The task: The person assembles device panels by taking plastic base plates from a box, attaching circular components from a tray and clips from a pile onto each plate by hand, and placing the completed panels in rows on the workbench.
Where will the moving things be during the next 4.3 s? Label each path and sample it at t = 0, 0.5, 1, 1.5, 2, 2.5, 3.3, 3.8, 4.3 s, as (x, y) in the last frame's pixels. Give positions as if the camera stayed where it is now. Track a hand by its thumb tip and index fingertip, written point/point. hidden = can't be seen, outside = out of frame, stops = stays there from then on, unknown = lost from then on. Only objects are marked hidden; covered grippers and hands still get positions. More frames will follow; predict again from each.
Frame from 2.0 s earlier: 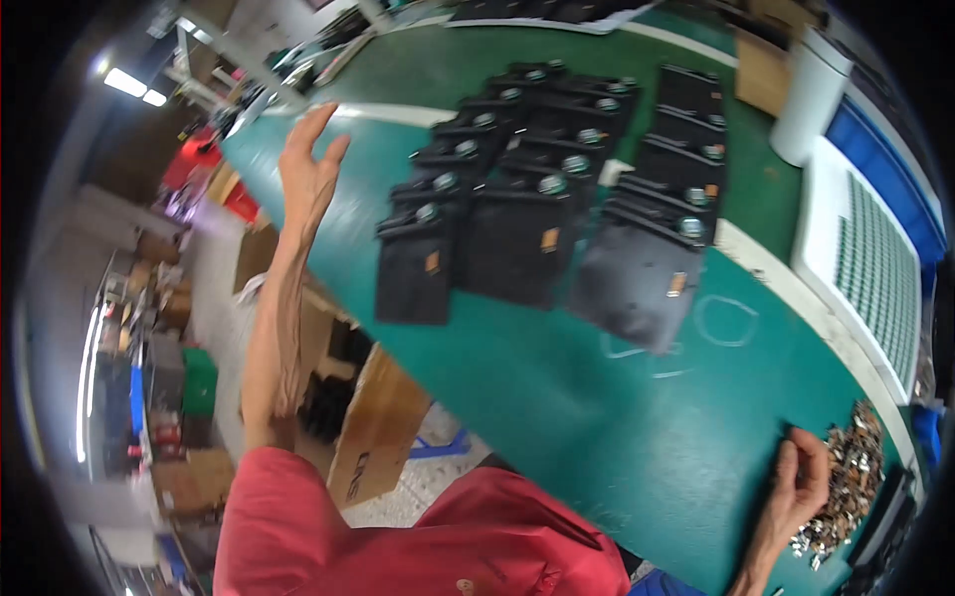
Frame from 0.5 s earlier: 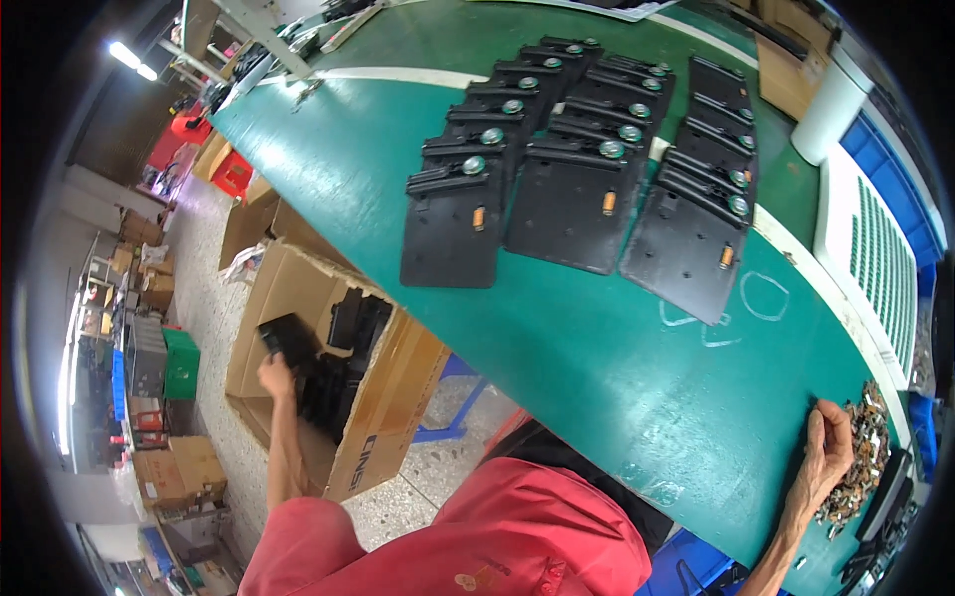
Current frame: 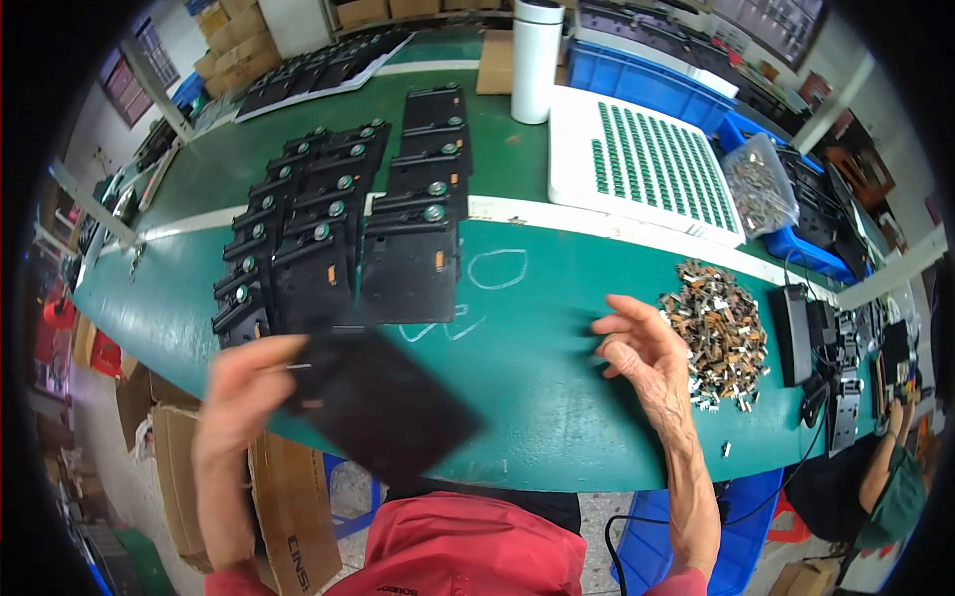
black plastic base plate: (382, 404) (568, 356) (558, 362) (562, 366) (563, 366) (558, 363) stops
round green and silver component: hidden hidden (589, 129) (591, 141) (595, 136) (615, 240) (592, 301) stops
left hand: (264, 389)/(280, 351) (548, 317)/(560, 282) (550, 331)/(569, 299) (550, 334)/(576, 304) (547, 338)/(578, 306) (551, 332)/(571, 300) unknown
right hand: (603, 344)/(605, 303) (601, 354)/(608, 320) (629, 273)/(630, 262) (597, 147)/(590, 145) (600, 138)/(596, 138) (618, 249)/(608, 236) (588, 323)/(589, 301) (601, 318)/(595, 296) (598, 318)/(597, 301)

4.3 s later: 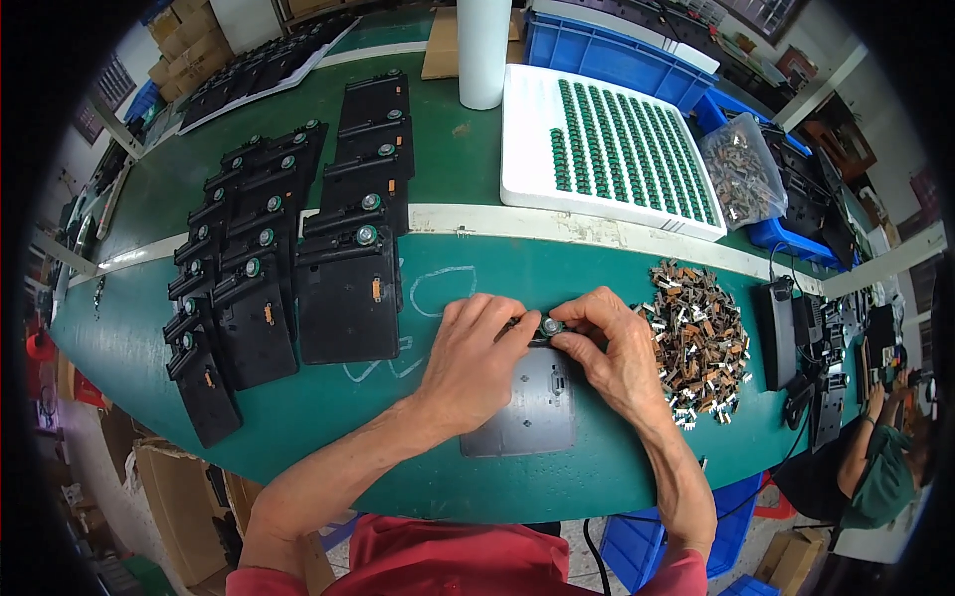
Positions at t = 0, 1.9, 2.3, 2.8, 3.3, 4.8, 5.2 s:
small brown metal clip: hidden hidden hidden (626, 298) (579, 341) (554, 385) (553, 388)
right hand: (562, 336)/(561, 318) (660, 281)/(658, 265) (648, 284)/(646, 274) (634, 300)/(632, 281) (579, 356)/(575, 332) (569, 388)/(559, 368) (553, 403)/(561, 380)

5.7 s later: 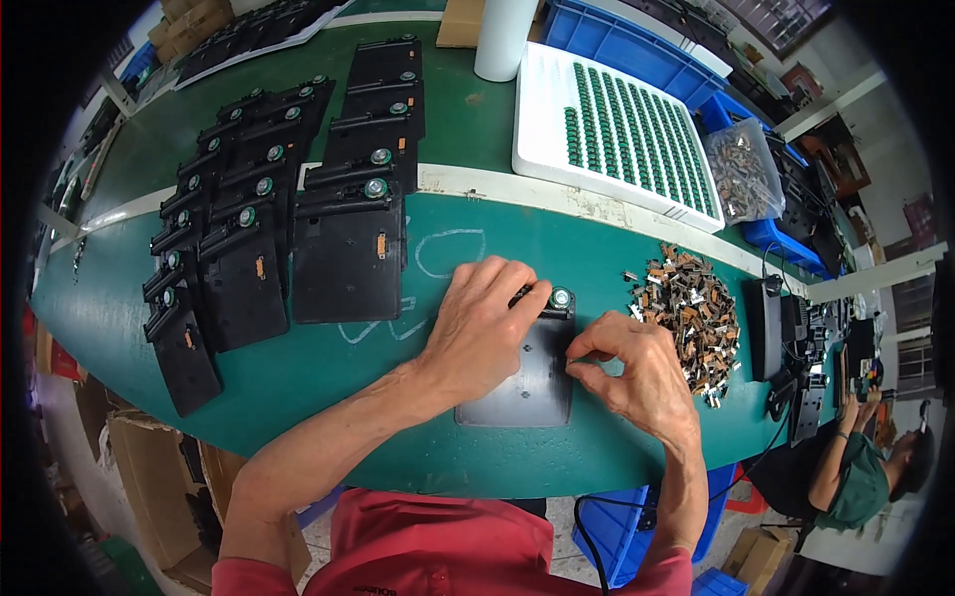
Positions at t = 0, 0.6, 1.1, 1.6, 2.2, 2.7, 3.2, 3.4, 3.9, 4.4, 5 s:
black plastic base plate: (516, 362) (519, 361) (519, 363) (523, 361) (490, 366) (283, 310) (266, 97) (299, 67) (261, 74) (92, 260) (127, 357)
round green and silver component: (561, 298) (561, 298) (561, 298) (561, 298) (541, 291) (321, 212) (297, 43) (322, 26) (286, 28) (94, 202) (118, 317)
small brown metal clip: (570, 362) (564, 356) (563, 358) (566, 352) (541, 353) (346, 285) (310, 74) (334, 52) (292, 59) (105, 224) (134, 334)
left hand: (515, 317)/(543, 290) (518, 317)/(547, 291) (519, 315)/(546, 291) (522, 315)/(547, 289) (496, 312)/(517, 278) (296, 249)/(306, 207) (275, 76)/(284, 54) (297, 53)/(306, 36) (259, 62)/(269, 43) (93, 237)/(93, 215) (120, 340)/(118, 320)
right hand: (579, 372)/(578, 353) (577, 368)/(573, 354) (578, 372)/(577, 346) (584, 355)/(587, 346) (588, 342)/(593, 335) (588, 344)/(590, 339) (586, 353)/(590, 348) (584, 360)/(588, 356) (581, 363)/(586, 358) (589, 353)/(597, 355) (597, 345)/(603, 348)

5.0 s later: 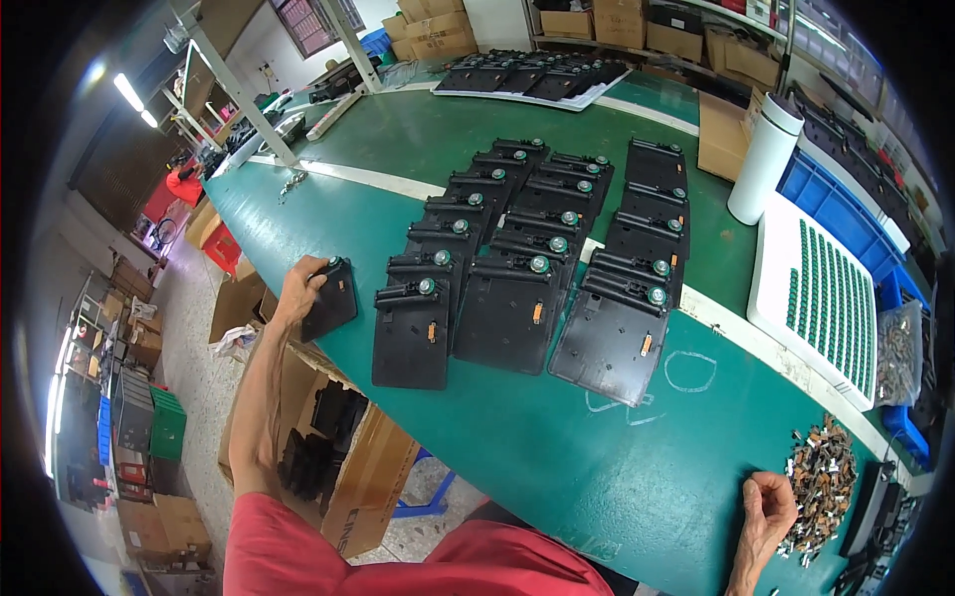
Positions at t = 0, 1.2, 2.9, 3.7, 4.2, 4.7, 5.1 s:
black plastic base plate: (328, 299) (355, 269) stops
round green and silver component: (334, 262) (374, 233) stops
small brown metal clip: (342, 285) (370, 261) (370, 261) hidden hidden hidden hidden
black plastic base plate: hidden (301, 465) (666, 437) (702, 498) (697, 479) (720, 470) (757, 446)
left hand: (319, 279)/(324, 262) (335, 462)/(316, 446) (616, 400)/(577, 424) (702, 482)/(762, 443) (696, 468)/(708, 418) (700, 481)/(748, 425) (711, 505)/(769, 416)
right hand: (749, 483)/(751, 486) (767, 476)/(768, 477) (712, 514)/(738, 453) (739, 480)/(733, 458) (737, 478)/(745, 445) (764, 447)/(768, 417) (751, 509)/(776, 476)

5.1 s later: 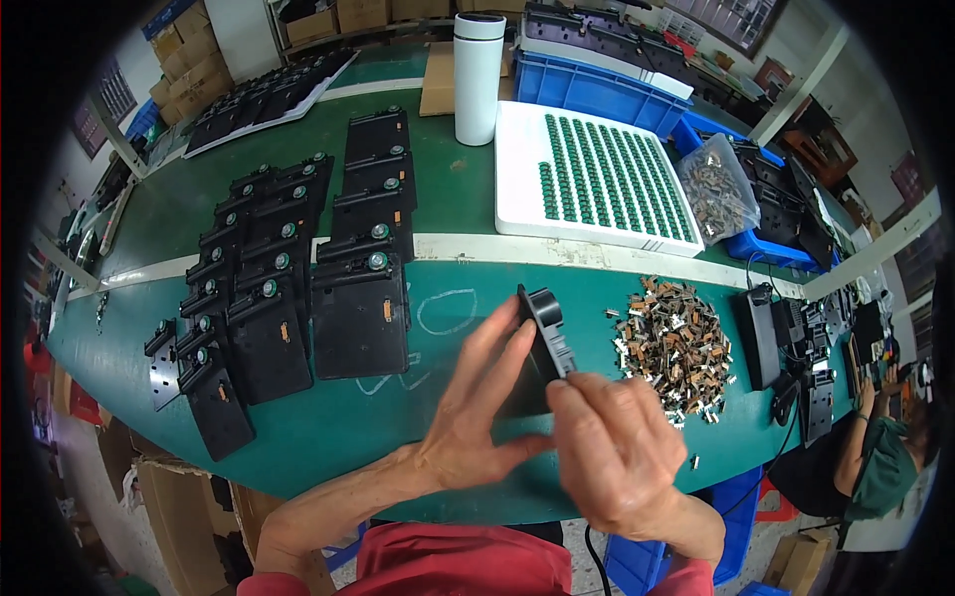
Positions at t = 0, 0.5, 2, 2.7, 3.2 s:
black plastic base plate: (537, 355) (530, 397) (520, 389) (516, 396) (515, 398)
round green and silver component: hidden (534, 165) (539, 168) (571, 331) (549, 339)
left hand: (540, 427)/(529, 321) (505, 381)/(492, 312) (528, 410)/(533, 376) (513, 405)/(523, 380) (512, 406)/(522, 378)
right hand: (569, 419)/(564, 378) (558, 341)/(555, 316) (550, 163)/(545, 166) (579, 342)/(568, 317) (554, 359)/(546, 334)

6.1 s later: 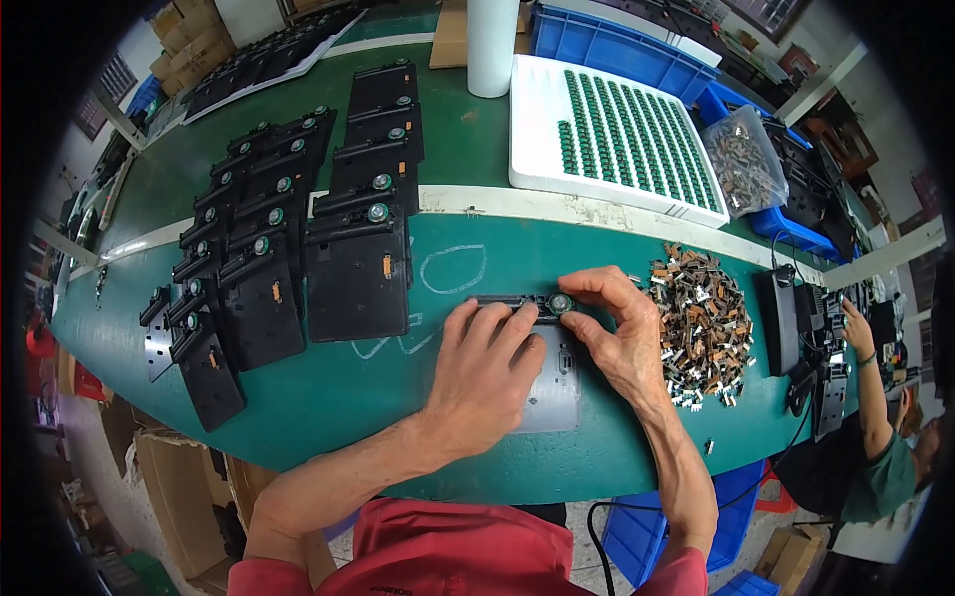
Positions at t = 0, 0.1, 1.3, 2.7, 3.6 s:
right hand: (567, 319)/(565, 288) (569, 319)/(566, 287) (577, 314)/(572, 298) (566, 320)/(566, 301) (666, 265)/(661, 249)

